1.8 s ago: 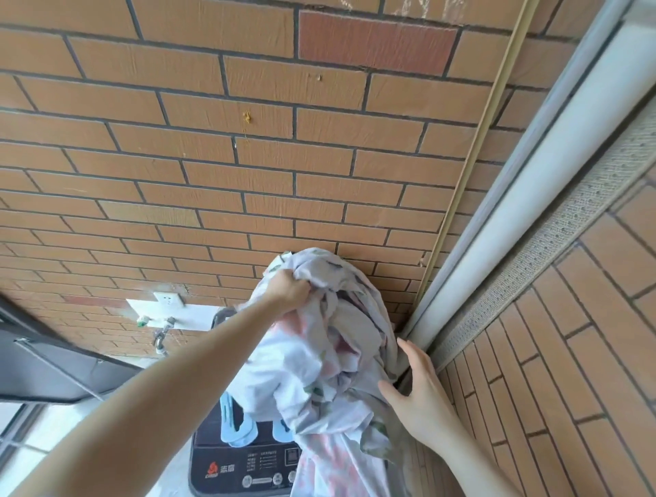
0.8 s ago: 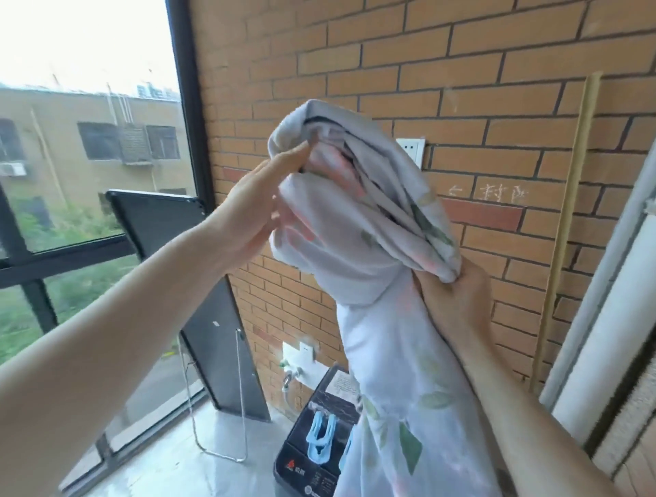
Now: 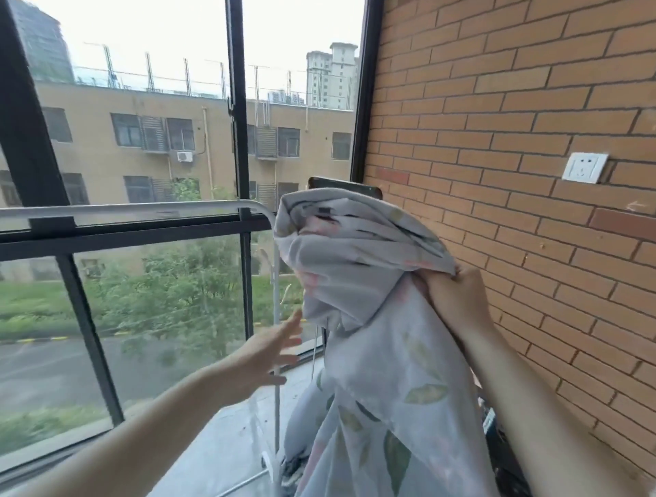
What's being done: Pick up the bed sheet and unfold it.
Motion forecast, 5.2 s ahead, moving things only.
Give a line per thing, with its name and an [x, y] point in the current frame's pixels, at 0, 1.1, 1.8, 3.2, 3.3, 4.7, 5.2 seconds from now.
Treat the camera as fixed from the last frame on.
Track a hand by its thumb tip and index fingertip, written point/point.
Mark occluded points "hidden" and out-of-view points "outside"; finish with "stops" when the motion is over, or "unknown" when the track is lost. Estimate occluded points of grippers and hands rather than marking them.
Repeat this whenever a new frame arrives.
floral bed sheet: [384, 343] outside outside [127, 495] outside [45, 491] [34, 404]
left hand: [305, 310]/[309, 332] [7, 257]/[7, 285] [9, 455]/outside outside [8, 333]/outside outside unknown
right hand: [412, 264]/[420, 287] [246, 452]/[276, 464] [149, 315]/[122, 317] [234, 316]/[251, 286] [127, 376]/[153, 294] [216, 448]/[236, 443] unknown

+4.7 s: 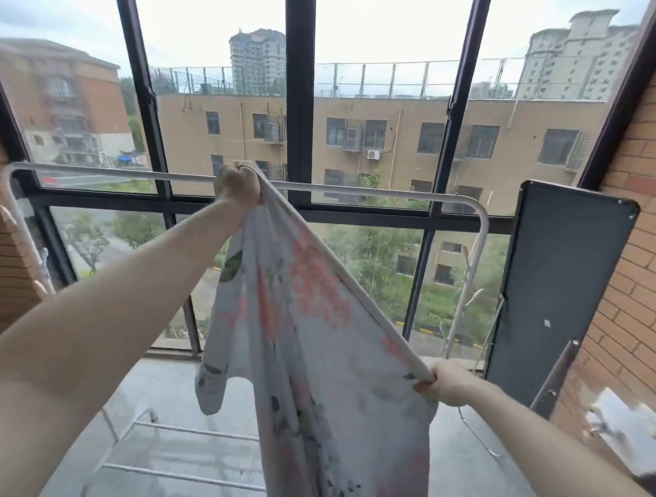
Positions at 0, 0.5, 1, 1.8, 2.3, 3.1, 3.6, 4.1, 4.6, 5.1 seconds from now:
floral bed sheet: [323, 359] [334, 303] [348, 239] [325, 326] [360, 343] [356, 380] [350, 362] [346, 368] [379, 301] [382, 290]

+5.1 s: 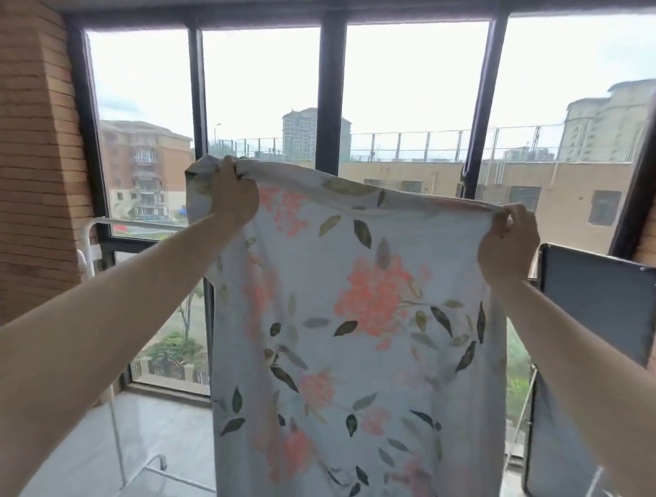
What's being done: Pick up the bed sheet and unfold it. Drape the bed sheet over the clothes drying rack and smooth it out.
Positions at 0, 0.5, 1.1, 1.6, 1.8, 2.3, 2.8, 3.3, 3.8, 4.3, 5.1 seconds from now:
floral bed sheet: [359, 338] [324, 437] [255, 459] [181, 430] [146, 444] [137, 470] [192, 430] [206, 403] [176, 309] [132, 362] [167, 407]
left hand: [238, 177]/[241, 166] [218, 267]/[215, 255] [156, 383]/[151, 376] [74, 338]/[66, 334] [129, 353]/[144, 317] [186, 309]/[181, 324] [203, 275]/[191, 290] [146, 242]/[141, 258] [54, 224]/[63, 222] [156, 259]/[167, 247] [135, 250]/[147, 248]
right hand: [507, 216]/[496, 221] [443, 294]/[439, 296] [350, 307]/[342, 300] [295, 296]/[289, 294] [233, 297]/[226, 298] [180, 419]/[210, 404] [247, 462]/[261, 442] [350, 365]/[344, 366] [255, 127]/[246, 133] [186, 183]/[172, 186] [261, 449]/[267, 445]

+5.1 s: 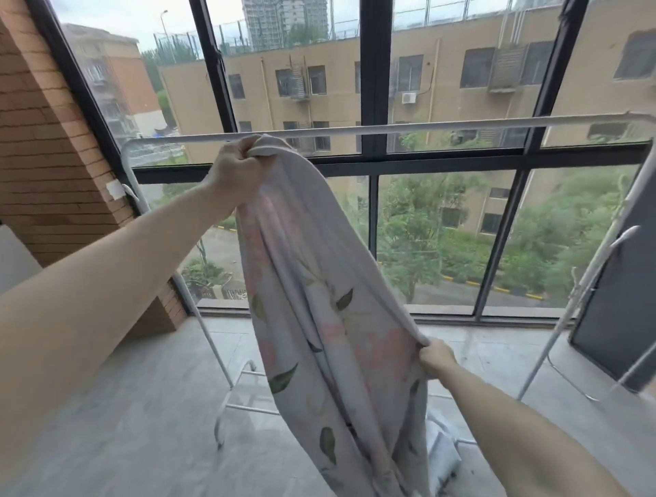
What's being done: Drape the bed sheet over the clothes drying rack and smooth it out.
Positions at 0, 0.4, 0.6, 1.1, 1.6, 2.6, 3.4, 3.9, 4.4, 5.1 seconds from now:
floral bed sheet: [343, 328] [375, 296] [387, 284] [329, 321] [350, 335] [348, 298] [334, 302] [326, 304] [331, 248] [288, 303]
left hand: [269, 155]/[285, 149] [199, 161]/[202, 152] [184, 166]/[191, 161] [181, 245]/[187, 241] [312, 268]/[308, 266] [265, 268]/[257, 249] unknown
right hand: [427, 349]/[421, 344] [418, 106]/[412, 124] [530, 8]/[502, 13] [440, 126]/[423, 134] [368, 177]/[356, 179] [429, 38]/[427, 55] unknown

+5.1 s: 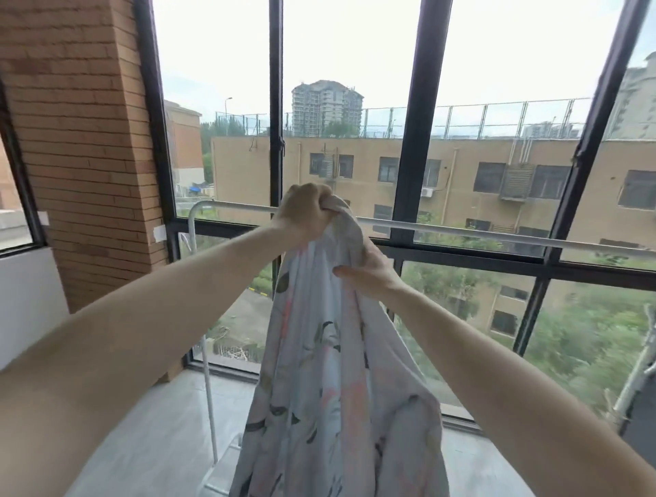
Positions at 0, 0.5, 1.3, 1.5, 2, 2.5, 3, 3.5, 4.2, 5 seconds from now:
floral bed sheet: [338, 379] [318, 374] [236, 307] [193, 311] [189, 323] [203, 280] [216, 217] [227, 185] [261, 235] [219, 237]
left hand: [334, 215]/[328, 219] [274, 352]/[263, 355] [157, 186]/[161, 192] [176, 174]/[180, 179] [156, 321]/[139, 323] [124, 207]/[128, 206] [133, 112]/[137, 112] [154, 76]/[158, 75] [226, 176]/[226, 180] [233, 208]/[224, 210]
right hand: [343, 266]/[341, 251] [347, 254]/[332, 255] [284, 222]/[284, 224] [210, 241]/[213, 236] [226, 201]/[227, 218] [273, 172]/[274, 187] [281, 113]/[274, 120] [285, 108]/[286, 101] [294, 193]/[298, 196] [257, 202]/[263, 203]

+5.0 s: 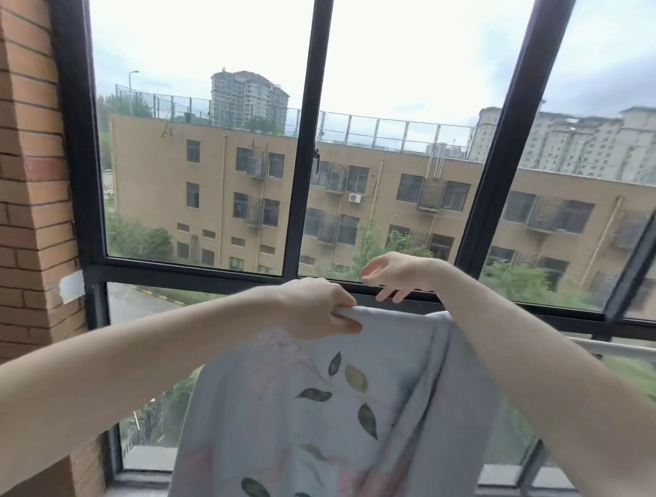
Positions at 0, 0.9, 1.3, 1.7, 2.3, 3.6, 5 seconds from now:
floral bed sheet: [343, 405] outside outside [480, 443] [452, 312] [446, 423] [447, 442]
left hand: [360, 322]/[333, 324] [416, 336]/[339, 345] [402, 319]/[330, 343] [364, 264]/[342, 285] [337, 194]/[330, 215] [311, 281]/[288, 294] [261, 321]/[264, 323]
right hand: [363, 283]/[361, 279] [426, 487]/[453, 470] [585, 414]/[572, 430] [655, 189]/[644, 197] [590, 138]/[567, 141] [404, 295]/[421, 319] [437, 306]/[470, 334]

